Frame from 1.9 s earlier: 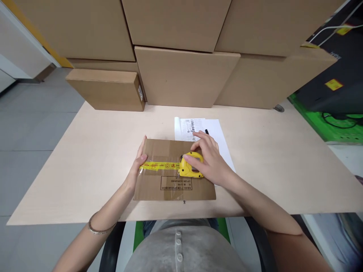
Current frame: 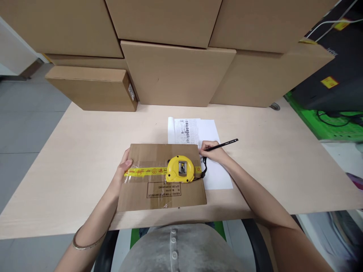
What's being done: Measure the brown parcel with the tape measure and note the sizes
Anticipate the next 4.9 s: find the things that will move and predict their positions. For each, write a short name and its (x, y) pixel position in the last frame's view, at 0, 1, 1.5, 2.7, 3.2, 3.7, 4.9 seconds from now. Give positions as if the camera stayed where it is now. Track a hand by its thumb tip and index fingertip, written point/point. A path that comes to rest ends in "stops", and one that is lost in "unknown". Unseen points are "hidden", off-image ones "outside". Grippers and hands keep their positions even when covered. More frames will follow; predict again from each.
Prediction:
brown SF Express parcel: (164, 176) (159, 180) (160, 180) (161, 180) (169, 180) (169, 180) (167, 183)
yellow tape measure: (180, 170) (180, 170) (180, 170) (180, 170) (180, 170) (175, 184) (133, 181)
black pen: (221, 145) (221, 146) (222, 145) (220, 144) (199, 137) (183, 144) (183, 144)
left hand: (134, 157)/(139, 148) (131, 157)/(135, 152) (131, 157)/(134, 152) (130, 157)/(136, 151) (139, 158)/(144, 151) (130, 165)/(146, 160) (132, 169)/(147, 160)
right hand: (197, 151)/(206, 153) (197, 151)/(206, 153) (198, 150)/(207, 152) (197, 150)/(207, 153) (199, 142)/(206, 149) (179, 195)/(178, 169) (153, 182)/(140, 174)

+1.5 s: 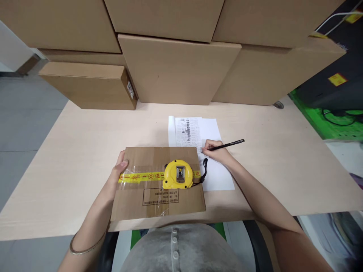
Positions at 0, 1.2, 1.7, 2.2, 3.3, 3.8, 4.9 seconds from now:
brown SF Express parcel: (160, 181) (161, 181) (169, 181) (169, 182) (167, 185) (169, 182) (172, 182)
yellow tape measure: (178, 175) (178, 175) (178, 175) (177, 190) (131, 188) (221, 177) (163, 165)
black pen: (225, 146) (222, 144) (200, 137) (185, 146) stops
left hand: (130, 159)/(134, 152) (129, 158)/(135, 151) (138, 159)/(144, 151) (129, 166)/(146, 161) (132, 171)/(147, 161) (133, 171)/(146, 161) (126, 159)/(139, 146)
right hand: (199, 150)/(209, 152) (198, 150)/(208, 153) (200, 141)/(207, 149) (180, 199)/(179, 171) (153, 185)/(139, 177) (227, 183)/(223, 169) (168, 168)/(169, 152)

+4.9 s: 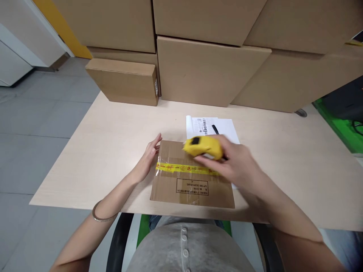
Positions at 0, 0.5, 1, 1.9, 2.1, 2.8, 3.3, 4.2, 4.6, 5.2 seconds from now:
brown SF Express parcel: (192, 174) (197, 168) (202, 157) (204, 156) (203, 156) (201, 156) (208, 159) (200, 163) stops
yellow tape measure: (204, 147) (279, 175) (279, 168) (272, 152) (272, 148) (183, 159) (281, 175) (222, 120) (193, 130) (237, 130)
left hand: (153, 147)/(162, 138) (152, 143)/(164, 134) (161, 146)/(172, 139) (161, 150)/(167, 143) (161, 149)/(167, 142) (152, 147)/(169, 141) (165, 161)/(177, 142) (190, 226)/(188, 170) (166, 125)/(183, 123) (179, 134)/(183, 129)
right hand: (197, 156)/(197, 143) (270, 176)/(259, 172) (252, 167)/(257, 139) (266, 158)/(257, 144) (266, 157)/(259, 143) (192, 153)/(180, 154) (277, 170)/(273, 171) (218, 112)/(219, 118) (186, 142)/(188, 124) (230, 141)/(232, 127)

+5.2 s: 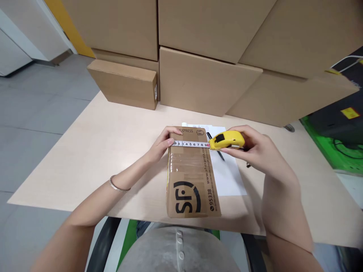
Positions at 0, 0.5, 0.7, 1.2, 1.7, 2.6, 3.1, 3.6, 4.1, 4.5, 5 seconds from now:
brown SF Express parcel: (191, 171) (193, 171) (194, 173) (186, 176) (187, 178) (180, 181) (177, 178) (172, 176) stops
yellow tape measure: (227, 141) (198, 140) (194, 146) (237, 138) (214, 182) (203, 177) stops
black pen: (216, 147) (216, 147) (216, 147) (216, 147) (216, 147) (216, 147) (220, 139) (235, 154) (234, 149) stops
left hand: (173, 140)/(178, 135) (170, 138)/(181, 132) (163, 158)/(170, 130) (158, 193)/(153, 170) unknown
right hand: (221, 151)/(225, 137) (191, 151)/(196, 137) (186, 152)/(192, 138) (232, 130)/(230, 136) (206, 172)/(216, 175) (206, 166)/(202, 154) (216, 148)/(222, 157) (206, 150)/(210, 153) (204, 154)/(212, 157) stops

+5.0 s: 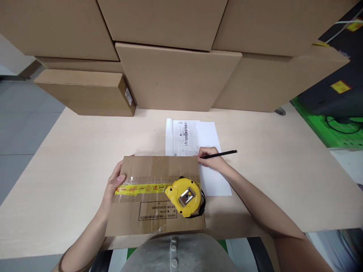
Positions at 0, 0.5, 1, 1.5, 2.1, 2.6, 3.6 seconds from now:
yellow tape measure: (185, 196) (185, 196) (185, 196) (185, 196) (185, 196) (185, 196) (171, 197)
black pen: (218, 154) (219, 154) (219, 153) (219, 153) (219, 153) (217, 147) (182, 166)
left hand: (128, 172)/(131, 160) (128, 172)/(131, 159) (128, 172)/(131, 159) (128, 172)/(131, 159) (128, 172)/(132, 159) (127, 172)/(133, 160) (105, 175)/(135, 168)
right hand: (192, 158)/(202, 160) (192, 158)/(202, 160) (193, 157)/(203, 159) (194, 157)/(202, 160) (195, 157)/(203, 159) (195, 153)/(205, 158) (166, 208)/(171, 177)

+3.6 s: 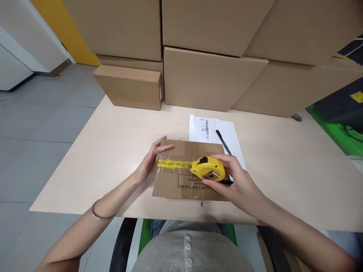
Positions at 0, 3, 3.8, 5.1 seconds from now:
brown SF Express parcel: (191, 170) (207, 164) (203, 164) (207, 162)
yellow tape measure: (208, 169) hidden (199, 154) (175, 166)
left hand: (152, 148)/(171, 147) (161, 174)/(167, 151) (167, 154)/(174, 143) (147, 146)/(173, 144)

